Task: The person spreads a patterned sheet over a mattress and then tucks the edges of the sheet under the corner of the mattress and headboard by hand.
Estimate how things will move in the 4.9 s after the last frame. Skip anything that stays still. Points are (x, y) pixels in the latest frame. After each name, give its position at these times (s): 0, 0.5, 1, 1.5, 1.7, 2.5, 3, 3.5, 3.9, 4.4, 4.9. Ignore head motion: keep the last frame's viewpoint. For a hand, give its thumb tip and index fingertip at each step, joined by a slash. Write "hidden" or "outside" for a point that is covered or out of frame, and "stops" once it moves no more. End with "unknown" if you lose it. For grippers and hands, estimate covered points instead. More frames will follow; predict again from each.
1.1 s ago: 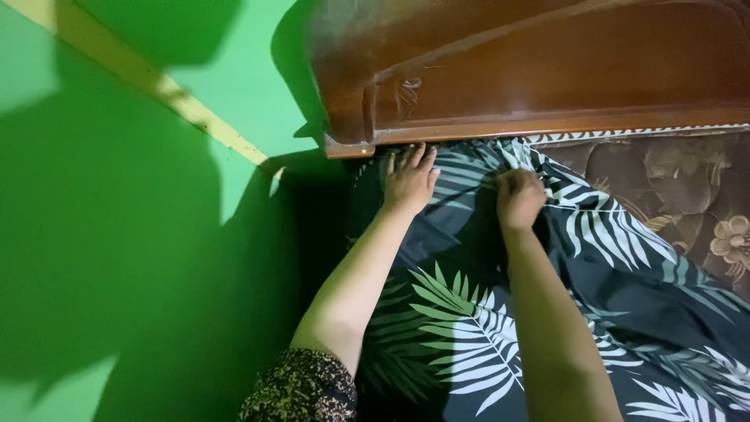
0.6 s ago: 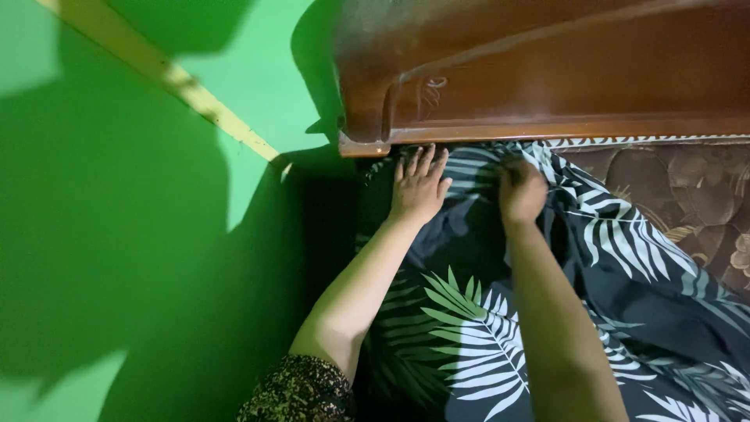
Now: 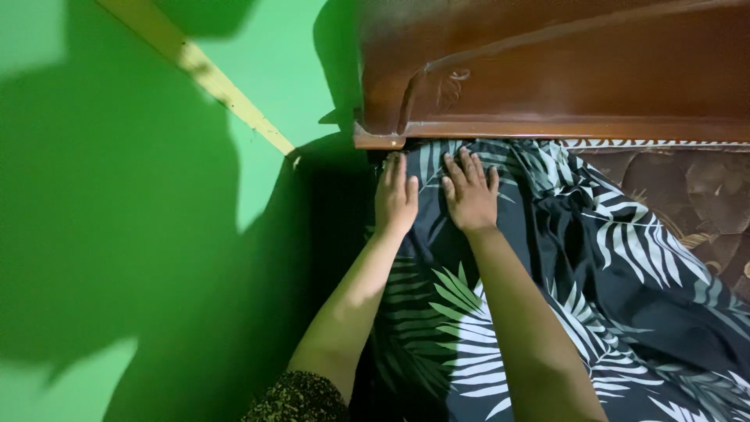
black leaf-patterned bed sheet: (527, 293) (523, 286) (504, 270) (481, 260) (484, 261) (493, 255) (493, 253) (500, 260) (504, 267) (496, 261) (497, 262)
left hand: (415, 178)/(402, 154) (391, 192)/(388, 174) (382, 203)/(386, 192) (383, 197)/(387, 174) (385, 194)/(391, 175) (381, 187)/(382, 175) (380, 187)/(383, 182) (389, 175)/(393, 163) (397, 171)/(403, 164) (388, 172)/(391, 163) (403, 164)/(407, 166)
right hand: (445, 180)/(449, 155) (431, 183)/(437, 155) (393, 198)/(390, 170) (388, 182)/(383, 166) (389, 182)/(383, 166) (390, 179)/(378, 169) (409, 158)/(408, 149) (439, 141)/(451, 138) (420, 143)/(433, 131) stops

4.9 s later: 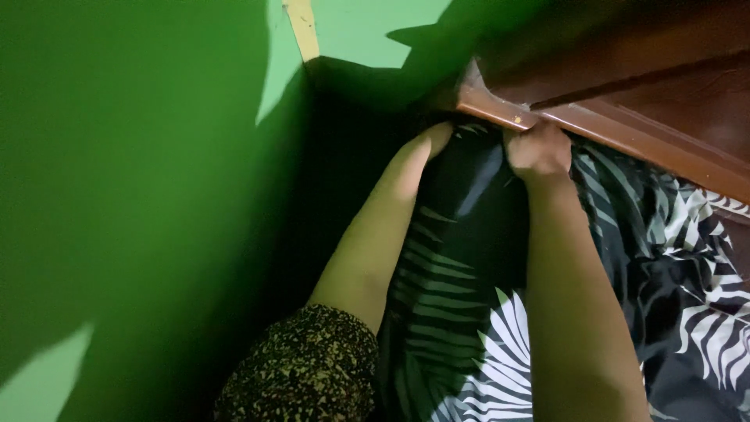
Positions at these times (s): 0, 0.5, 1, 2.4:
black leaf-patterned bed sheet: (530, 287) (527, 288) (522, 297) (587, 390)
left hand: (454, 131)/(455, 135) (428, 149)/(431, 149) (430, 153)/(438, 160) (565, 219)/(596, 187)
right hand: (509, 122)/(527, 115) (512, 118)/(523, 112) (506, 122)/(527, 106) (648, 262)/(666, 247)

